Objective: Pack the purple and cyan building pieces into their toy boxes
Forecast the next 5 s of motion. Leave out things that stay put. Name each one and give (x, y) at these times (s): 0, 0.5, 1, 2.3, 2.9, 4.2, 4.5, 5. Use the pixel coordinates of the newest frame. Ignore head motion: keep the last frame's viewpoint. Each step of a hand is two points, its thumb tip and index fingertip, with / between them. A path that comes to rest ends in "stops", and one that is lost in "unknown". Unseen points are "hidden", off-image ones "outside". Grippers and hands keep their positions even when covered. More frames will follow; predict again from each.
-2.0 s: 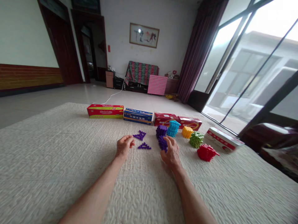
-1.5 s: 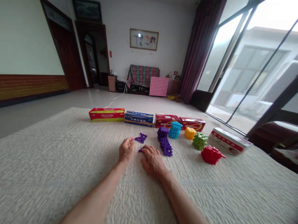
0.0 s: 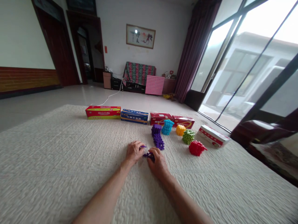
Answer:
purple triangular building piece: (149, 156) (155, 155) (160, 153) (163, 148) (161, 150) stops
purple triangular building piece: (142, 147) (143, 149) hidden (142, 150) (140, 148) (146, 145) (147, 146) (163, 142)
left hand: (143, 148)/(146, 147) (143, 148)/(147, 143) (152, 154)/(153, 156) (134, 141)/(136, 140) (136, 149)/(142, 146) (143, 146)/(146, 143) (146, 148)/(148, 147) (139, 144)/(143, 142)
right hand: (151, 159)/(148, 152) (156, 157)/(154, 148) (154, 153)/(155, 148) (164, 152)/(160, 143) (144, 161)/(140, 151) (148, 149)/(147, 146) (150, 148)/(150, 146) (169, 144)/(166, 140)

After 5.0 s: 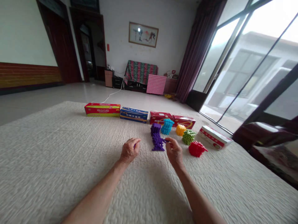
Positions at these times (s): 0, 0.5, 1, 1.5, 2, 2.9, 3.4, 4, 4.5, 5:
purple triangular building piece: (162, 141) (160, 147) (160, 147) (162, 149) stops
purple triangular building piece: (133, 147) (133, 147) (133, 147) (134, 148) (138, 146) (160, 143) (158, 149) (159, 149) (157, 149) (161, 150)
left hand: (137, 143)/(141, 141) (136, 141)/(140, 140) (130, 139)/(133, 137) (134, 149)/(138, 147) (136, 148)/(140, 146) (145, 147)/(146, 146) (145, 148)/(147, 147) (145, 148)/(147, 147) (143, 146)/(145, 145) (114, 138)/(118, 139)
right hand: (167, 143)/(165, 140) (163, 151)/(157, 148) (163, 147)/(160, 140) (153, 155)/(148, 152) (164, 150)/(162, 143) (163, 144)/(160, 140) (163, 152)/(156, 148) (163, 150)/(160, 142) (159, 150)/(155, 145) (133, 146)/(129, 143)

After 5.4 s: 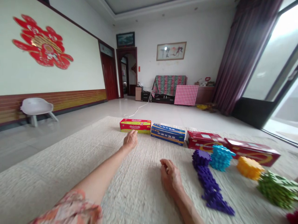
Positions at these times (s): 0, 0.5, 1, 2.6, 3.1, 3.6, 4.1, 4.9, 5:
red and lime-green toy box: (136, 126) (136, 126) (133, 141) (156, 188) (157, 184) (159, 181) stops
left hand: (136, 137)/(138, 133) (135, 128)/(135, 127) (131, 144)/(133, 146) (151, 195)/(158, 192) (151, 197)/(160, 196) (153, 195)/(160, 193) (154, 192)/(160, 191) (156, 195)/(163, 192) (157, 197)/(163, 192)
right hand: (164, 168)/(160, 164) (166, 167)/(161, 162) (152, 165)/(148, 156) (173, 187)/(168, 175) (183, 152)/(184, 153) (187, 149)/(186, 150) (188, 148)/(187, 148) (195, 164)/(191, 165) (196, 165)/(192, 165)

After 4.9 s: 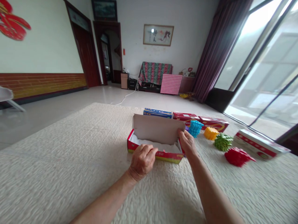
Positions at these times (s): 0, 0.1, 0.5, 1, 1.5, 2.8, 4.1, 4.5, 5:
red and lime-green toy box: (156, 142) (156, 142) (156, 144) (155, 145) (153, 145) (151, 146) (146, 147) stops
purple triangular building piece: hidden hidden hidden hidden hidden hidden (192, 151) (193, 151) (197, 157)
purple triangular building piece: hidden hidden hidden hidden hidden hidden (193, 151) (194, 151) (199, 158)
purple triangular building piece: hidden hidden hidden hidden hidden hidden (195, 152) (196, 152) (200, 157)
left hand: (153, 152)/(157, 149) (153, 152)/(157, 149) (154, 153)/(158, 150) (154, 158)/(158, 155) (150, 159)/(156, 154) (132, 131)/(136, 132) (137, 129)/(137, 130) stops
right hand: (179, 130)/(176, 132) (179, 130)/(176, 132) (177, 133)/(180, 128) (180, 135)/(179, 131) (176, 133)/(175, 130) (173, 135)/(170, 137) (193, 155)/(192, 151) (194, 155)/(192, 151) (203, 162)/(199, 159)

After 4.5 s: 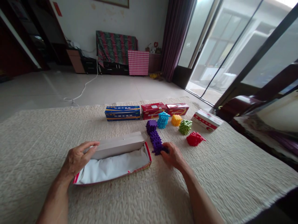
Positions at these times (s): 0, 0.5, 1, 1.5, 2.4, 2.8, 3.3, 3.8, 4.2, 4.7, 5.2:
red and lime-green toy box: (114, 162) (113, 163) (114, 163) (116, 162) (118, 159) stops
purple triangular building piece: (162, 150) (165, 157) hidden hidden (168, 158) stops
purple triangular building piece: (163, 149) (167, 156) hidden hidden (170, 159) stops
purple triangular building piece: (164, 150) (168, 156) hidden hidden (171, 159) stops
purple square piece with four-pane window: hidden (158, 145) (158, 145) (158, 144) (104, 161) (102, 167) stops
purple square piece with arched opening: hidden hidden hidden hidden (148, 144) (148, 144) (152, 142) (155, 141) (139, 145) (117, 161) (117, 165)
right hand: (163, 151)/(161, 147) (171, 158)/(168, 154) (156, 148)/(160, 142) (154, 149)/(160, 141) (99, 168)/(106, 159) (107, 163)/(111, 170) (145, 137)/(146, 136) (153, 143)/(157, 137) (136, 149)/(141, 137) (113, 165)/(119, 156) (123, 167)/(117, 161)

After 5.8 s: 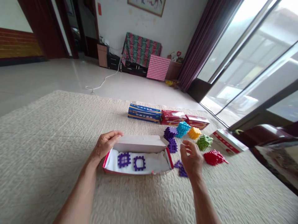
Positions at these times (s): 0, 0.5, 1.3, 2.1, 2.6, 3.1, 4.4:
red and lime-green toy box: (138, 157) (139, 161) (141, 165) (137, 159) stops
purple square building piece: (172, 147) (172, 147) (172, 147) (172, 147) (175, 147) (170, 145) (152, 162)
left hand: (120, 136)/(122, 136) (115, 154)/(119, 145) (114, 162)/(121, 150) (115, 143)/(115, 136) (115, 143)/(116, 134) stops
right hand: (183, 145)/(183, 143) (171, 168)/(169, 159) (172, 166)/(169, 157) (178, 150)/(182, 144) (173, 148)/(179, 142) (167, 152)/(170, 138) (156, 165)/(150, 159)

